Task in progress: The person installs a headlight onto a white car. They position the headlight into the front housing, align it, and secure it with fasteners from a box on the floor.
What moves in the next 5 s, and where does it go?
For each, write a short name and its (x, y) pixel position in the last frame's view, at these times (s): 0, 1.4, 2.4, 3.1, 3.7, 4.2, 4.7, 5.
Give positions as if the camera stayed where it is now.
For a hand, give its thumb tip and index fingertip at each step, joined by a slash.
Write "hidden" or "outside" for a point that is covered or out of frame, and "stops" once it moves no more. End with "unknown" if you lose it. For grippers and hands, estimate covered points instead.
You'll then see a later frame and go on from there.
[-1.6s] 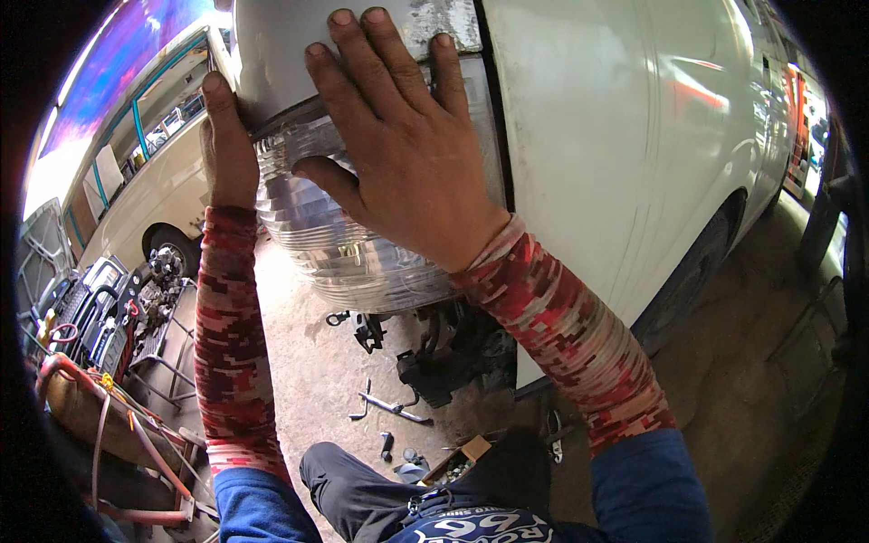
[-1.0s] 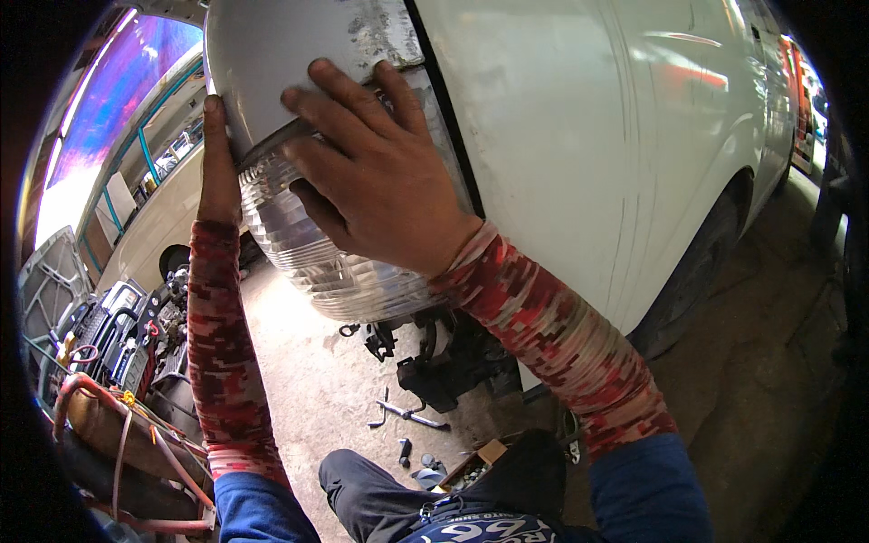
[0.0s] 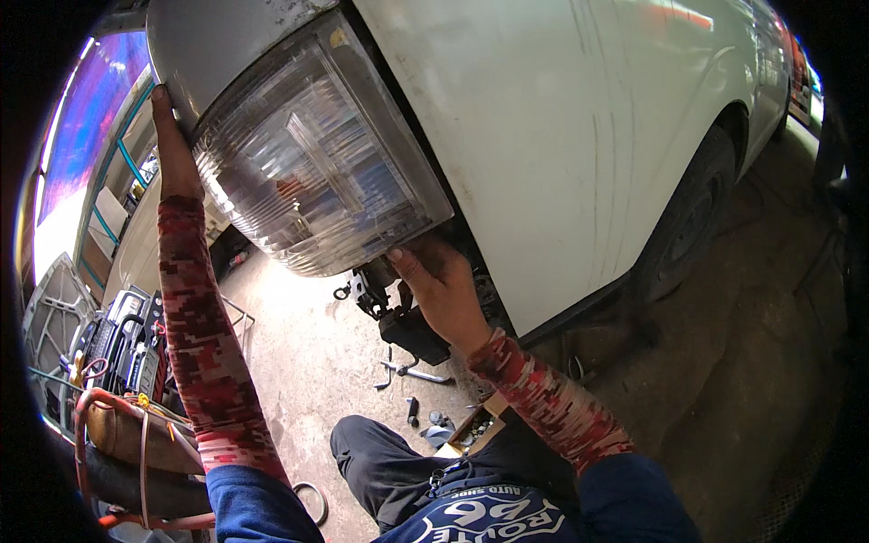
clear headlight assembly: (319, 156) (309, 173) (320, 167) (322, 165) (282, 185) (297, 179) (320, 167) (322, 171)
left hand: (156, 95)/(182, 81) (155, 102)/(183, 87) (162, 94)/(208, 88) (162, 95)/(205, 86) (158, 98)/(220, 77) (215, 158)/(236, 129) (211, 172)/(236, 137) (212, 168)/(235, 134)
right hand: (391, 257)/(393, 257) (373, 342)/(380, 321) (381, 342)/(383, 318) (370, 346)/(363, 313) (260, 10)/outside outside outside outside

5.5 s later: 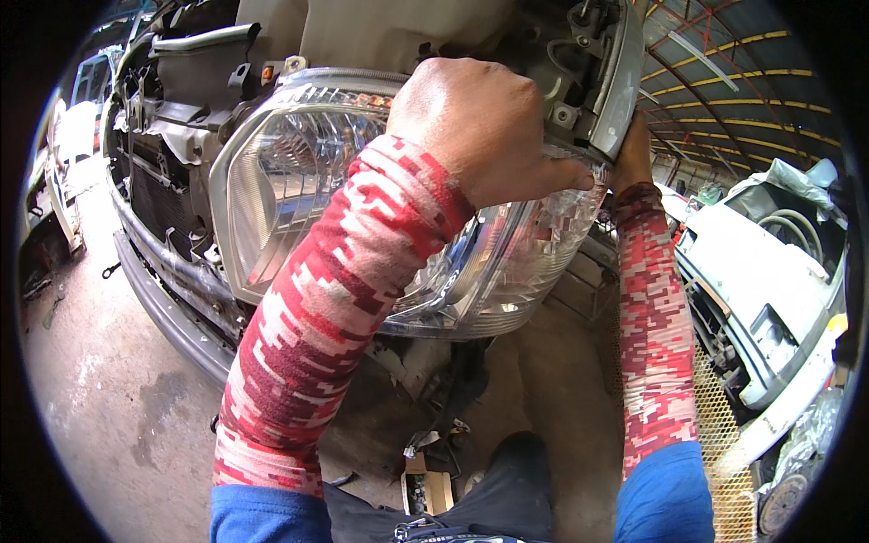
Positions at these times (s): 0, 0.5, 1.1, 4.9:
left hand: (573, 179)/(489, 130) (571, 176)/(491, 128) (565, 176)/(483, 123) (387, 502)/(387, 499)

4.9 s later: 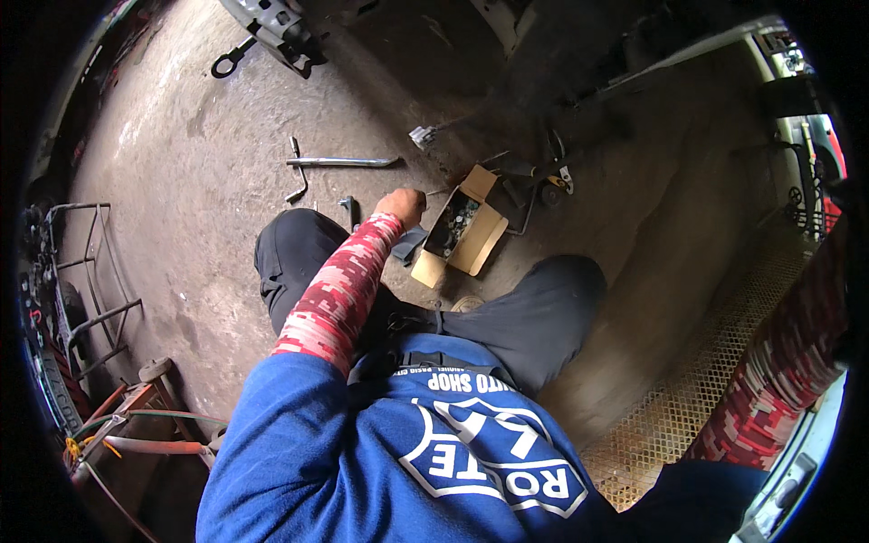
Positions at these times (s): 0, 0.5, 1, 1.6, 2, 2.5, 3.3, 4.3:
open cardboard box of fasteners: (459, 229) (459, 229) (467, 226) (464, 228) (459, 230) (462, 287) (458, 287) (460, 267)
left hand: (416, 211)/(420, 209) (432, 238)/(433, 233) (446, 234)/(452, 225) (442, 240)/(445, 230) (427, 244)/(432, 231) (430, 277)/(441, 269) (423, 273)/(414, 266) (419, 262)/(416, 257)

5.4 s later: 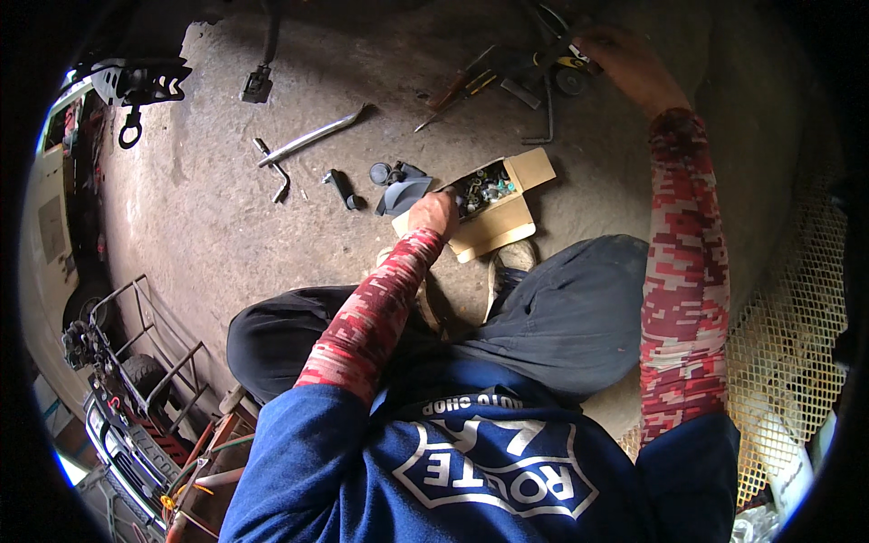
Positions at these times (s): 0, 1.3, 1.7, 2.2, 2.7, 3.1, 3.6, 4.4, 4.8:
left hand: (450, 207)/(445, 207) (462, 219)/(458, 205) (462, 229)/(463, 217) (445, 219)/(441, 215) (453, 236)/(464, 221) (456, 232)/(451, 221) (465, 243)/(461, 209) (452, 217)/(464, 195) (442, 237)/(446, 232)

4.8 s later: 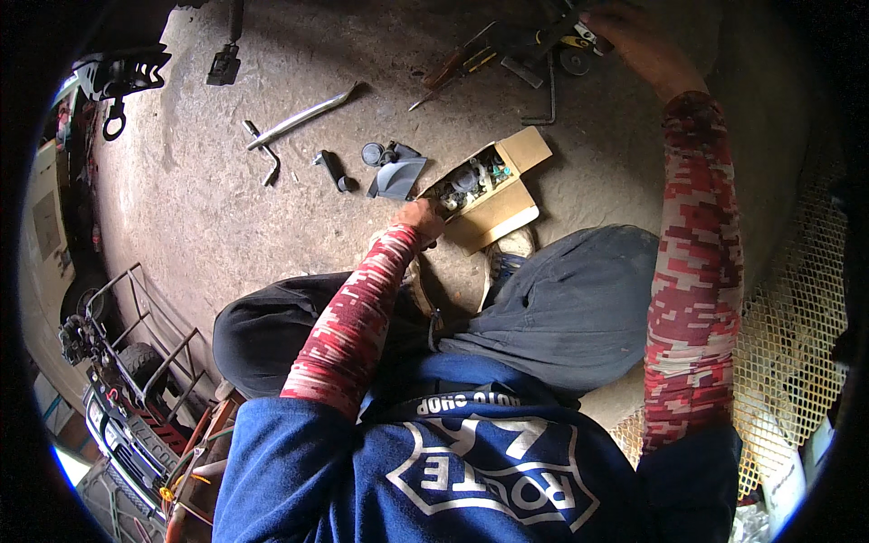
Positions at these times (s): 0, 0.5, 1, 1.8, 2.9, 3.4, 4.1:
left hand: (437, 219)/(441, 215) (426, 209)/(430, 211) (447, 205)/(451, 197) (449, 208)/(444, 210) (452, 211)/(445, 213) (448, 209)/(446, 201) (450, 191)/(449, 181)

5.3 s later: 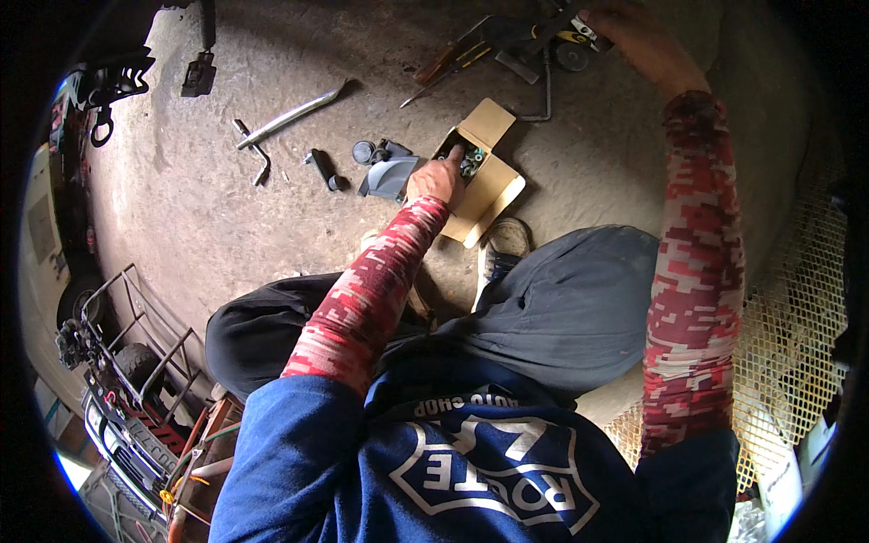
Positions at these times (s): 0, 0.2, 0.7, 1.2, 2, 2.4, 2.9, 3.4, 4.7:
left hand: (453, 172)/(454, 156) (450, 197)/(447, 198) (447, 181)/(441, 172) (454, 170)/(445, 164) (457, 167)/(447, 161) (460, 155)/(449, 153) (453, 166)/(446, 160) (455, 177)/(451, 168) (321, 109)/(316, 93)
right hand: (586, 16)/(593, 19) (587, 14)/(590, 22) (594, 11)/(597, 16) (592, 14)/(596, 22) (595, 17)/(597, 22) (596, 20)/(596, 23) (581, 12)/(583, 14) (583, 14)/(586, 13) (540, 53)/(547, 41)

